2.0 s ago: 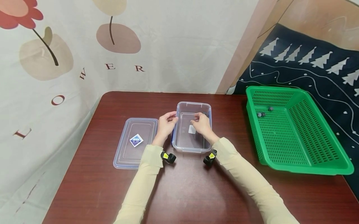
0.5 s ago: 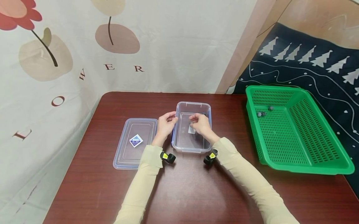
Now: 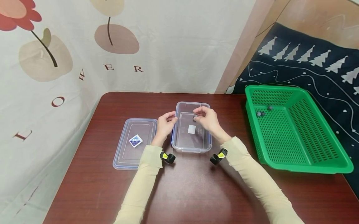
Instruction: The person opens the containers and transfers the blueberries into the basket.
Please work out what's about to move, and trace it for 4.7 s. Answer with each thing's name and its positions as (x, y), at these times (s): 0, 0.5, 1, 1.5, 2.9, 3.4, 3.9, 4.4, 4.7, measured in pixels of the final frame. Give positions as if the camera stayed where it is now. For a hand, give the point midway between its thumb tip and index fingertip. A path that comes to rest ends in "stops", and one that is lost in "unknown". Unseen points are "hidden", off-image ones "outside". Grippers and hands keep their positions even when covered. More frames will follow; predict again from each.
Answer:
blueberry: (195, 118) (206, 114) (227, 106) (256, 104) (279, 109) (263, 117) stops
right hand: (190, 115) (201, 110) (222, 104) (250, 102) (274, 105) (276, 105) (269, 97) (250, 90) (239, 88)

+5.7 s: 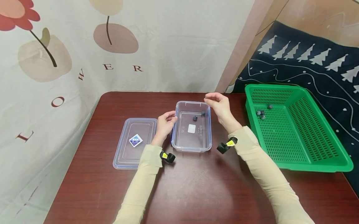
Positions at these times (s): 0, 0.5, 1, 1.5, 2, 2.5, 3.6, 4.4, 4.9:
blueberry: (195, 119) (195, 119) hidden hidden hidden (193, 119) (191, 117) (210, 104) (233, 99)
right hand: (201, 98) (190, 108) (186, 112) (187, 113) (187, 117) (188, 121) (185, 117) (206, 102) (229, 98)

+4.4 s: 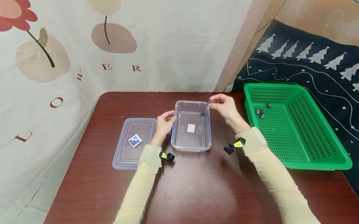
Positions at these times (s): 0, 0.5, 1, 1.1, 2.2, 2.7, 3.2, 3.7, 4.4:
blueberry: (209, 103) (232, 98) (259, 98) (263, 98) (283, 108) (279, 110) (279, 111) (266, 113) (266, 113)
right hand: (205, 102) (228, 97) (256, 97) (259, 98) (280, 106) (274, 107) (274, 108) (276, 105) (261, 94)

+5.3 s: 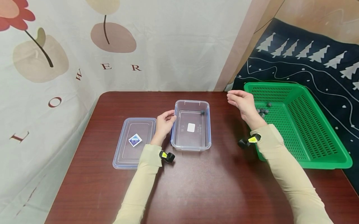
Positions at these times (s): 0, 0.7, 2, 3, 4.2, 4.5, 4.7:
blueberry: (203, 113) (203, 113) hidden (190, 123) (187, 123) stops
right hand: (223, 93) (202, 101) (191, 110) (186, 116) (180, 120) (180, 121) (179, 123)

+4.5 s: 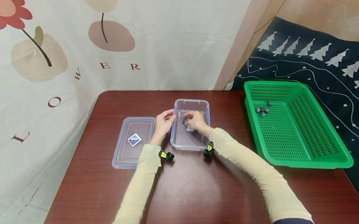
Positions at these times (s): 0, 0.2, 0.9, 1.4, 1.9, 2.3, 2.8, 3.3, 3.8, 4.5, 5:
blueberry: (186, 123) (185, 123) (185, 121) (186, 116) (197, 109) (211, 101) (233, 96) (257, 95) (274, 97) (279, 103) (278, 107)
right hand: (179, 121) (179, 122) (179, 120) (180, 116) (192, 107) (207, 101) (230, 95) (252, 93) (270, 97) (274, 102) (274, 104)

